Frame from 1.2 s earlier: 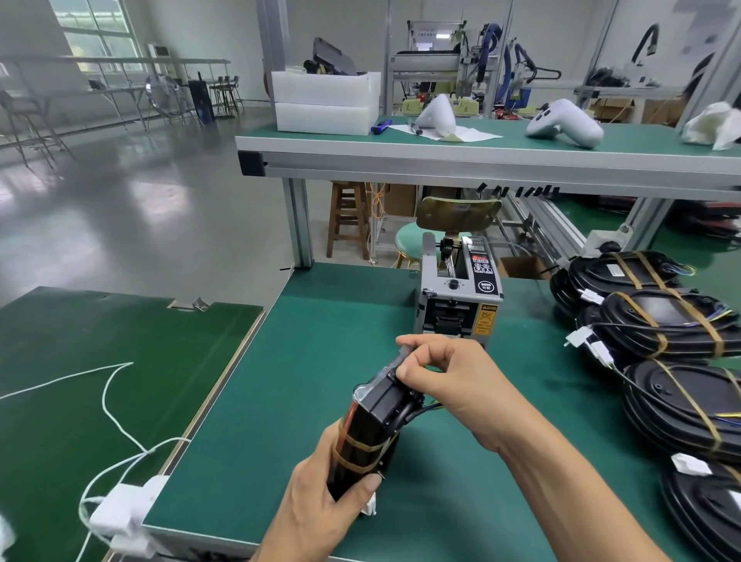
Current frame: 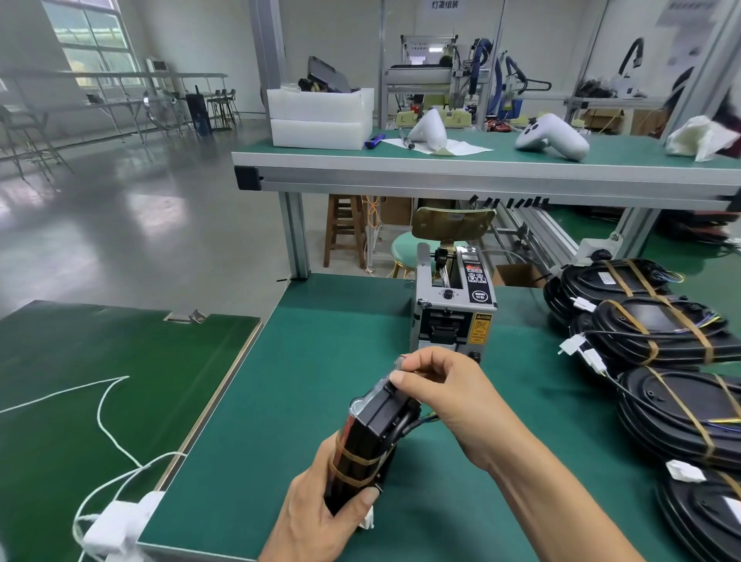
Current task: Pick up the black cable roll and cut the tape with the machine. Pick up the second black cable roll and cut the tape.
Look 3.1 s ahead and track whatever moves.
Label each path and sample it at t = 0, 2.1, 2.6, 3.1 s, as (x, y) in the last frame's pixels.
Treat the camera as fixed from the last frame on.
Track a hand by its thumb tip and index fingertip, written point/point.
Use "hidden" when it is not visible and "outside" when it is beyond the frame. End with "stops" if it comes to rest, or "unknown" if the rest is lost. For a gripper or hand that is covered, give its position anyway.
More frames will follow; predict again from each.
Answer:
black cable roll with tan bands: (368, 446) (384, 295) (386, 298) (390, 303)
left hand: (376, 489)/(356, 423) (359, 296)/(373, 311) (351, 296)/(352, 317) (332, 321)/(335, 336)

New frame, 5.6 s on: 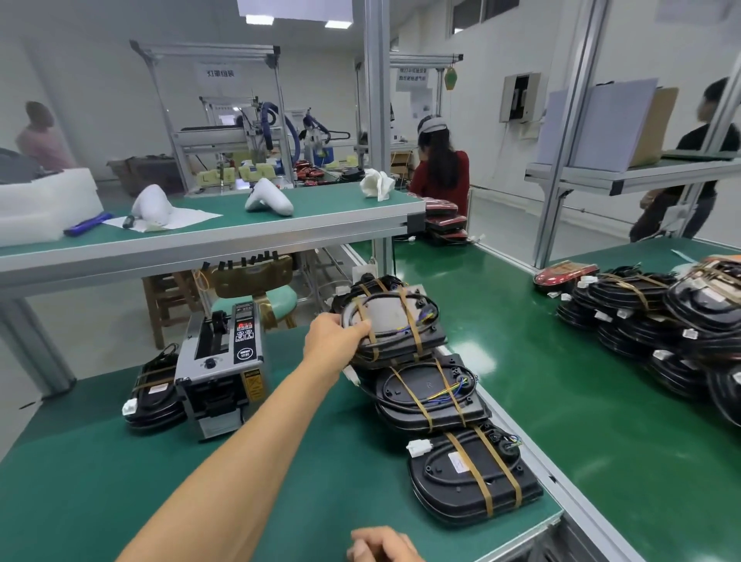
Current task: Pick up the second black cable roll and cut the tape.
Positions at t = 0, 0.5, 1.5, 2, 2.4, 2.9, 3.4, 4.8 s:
black cable roll with tan bands: (391, 326) (234, 418) (158, 546) (165, 554) (164, 553) (163, 556) (154, 557) outside
left hand: (368, 322)/(355, 338) (243, 473)/(250, 475) outside/(119, 544) outside/(130, 539) outside/(134, 541) outside/(137, 544) outside/(138, 552) outside/(136, 556)
right hand: (347, 555)/(341, 553) (217, 476)/(261, 428) (191, 540)/(171, 499) (236, 406)/(221, 416) (231, 398)/(221, 396) (228, 393)/(233, 396) (129, 508)/(132, 513) outside

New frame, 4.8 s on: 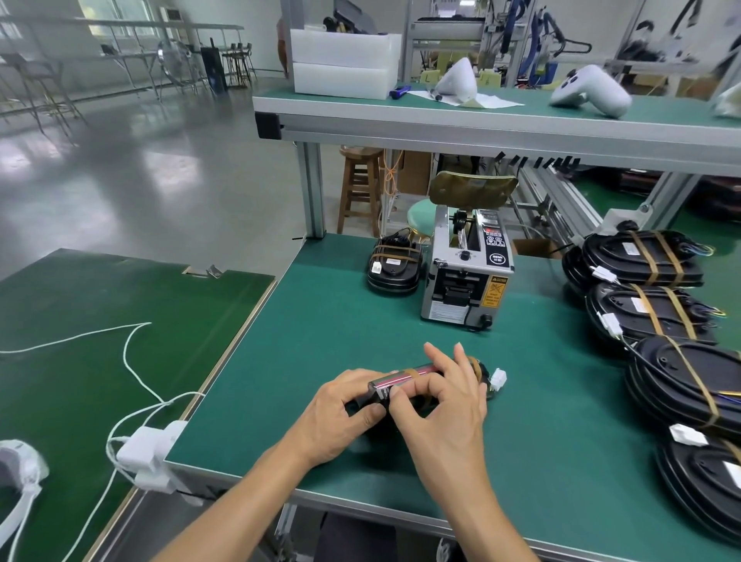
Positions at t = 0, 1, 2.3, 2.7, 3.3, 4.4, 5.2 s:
small piece of black tape: hidden hidden hidden hidden (484, 322) (462, 375) (461, 375)
right hand: (393, 396)/(396, 408) (401, 384)/(408, 385) (472, 297)/(465, 301) (463, 289)/(468, 291) (488, 325)/(487, 336) (465, 374)/(467, 384) (467, 375)/(467, 379)

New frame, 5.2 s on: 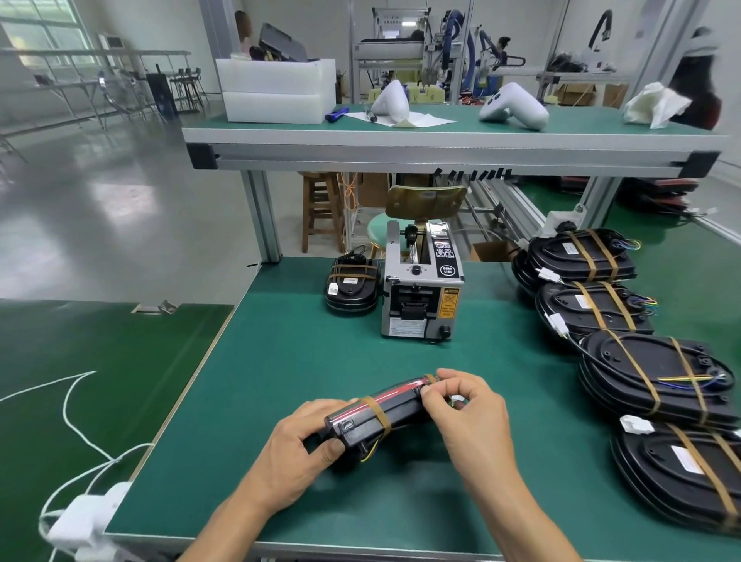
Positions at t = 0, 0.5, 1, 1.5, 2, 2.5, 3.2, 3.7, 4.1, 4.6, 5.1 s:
black cable roll with tan bands: (381, 416) (381, 415) (381, 415) (382, 411) (376, 399) (364, 398) (380, 396) stops
small piece of black tape: hidden hidden hidden hidden hidden hidden hidden hidden hidden (469, 323) (400, 358)
left hand: (347, 427)/(362, 403) (346, 429)/(362, 405) (346, 428)/(362, 406) (345, 429)/(360, 402) (359, 467)/(350, 389) (363, 448)/(362, 384) (362, 442)/(358, 398) (362, 437)/(358, 396) (363, 440)/(360, 401) (362, 442)/(361, 410) (364, 445)/(365, 414)
right hand: (425, 394)/(424, 398) (424, 389)/(432, 390) (412, 392)/(434, 381) (402, 387)/(423, 366) (360, 411)/(393, 338) (344, 431)/(360, 354) (420, 306)/(424, 313) (419, 308)/(415, 306) (416, 305)/(418, 307) (469, 324)/(472, 327) (405, 362)/(409, 364)

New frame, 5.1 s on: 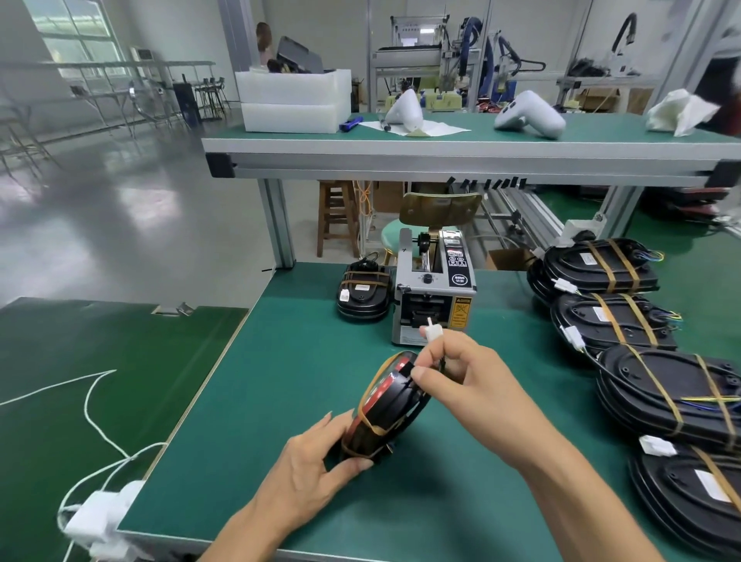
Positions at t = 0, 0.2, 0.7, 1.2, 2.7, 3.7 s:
right hand: (412, 372)/(416, 376) (418, 366)/(422, 377) (414, 368)/(420, 383) (415, 372)/(420, 387) (414, 366)/(423, 379) (397, 389)/(422, 369)

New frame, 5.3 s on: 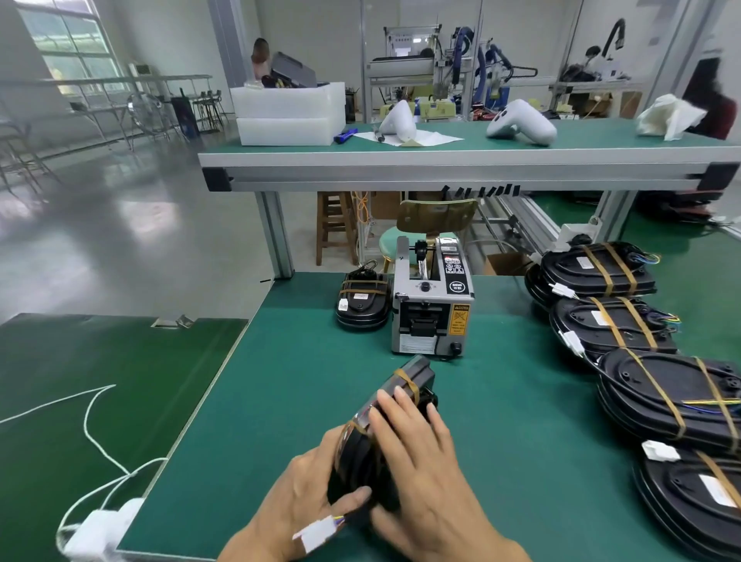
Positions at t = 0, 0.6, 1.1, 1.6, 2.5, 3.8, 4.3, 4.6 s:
left hand: (371, 492)/(359, 425) (369, 499)/(367, 437) (370, 501)/(367, 434) (372, 498)/(365, 430) (374, 495)/(365, 431) (376, 497)/(367, 439) stops
right hand: (371, 505)/(369, 410) (441, 337)/(440, 335) (445, 325)/(432, 333) (431, 321)/(433, 323) (432, 327)/(434, 332) (382, 427)/(382, 430) (380, 427)/(383, 429) (381, 428)/(385, 435)

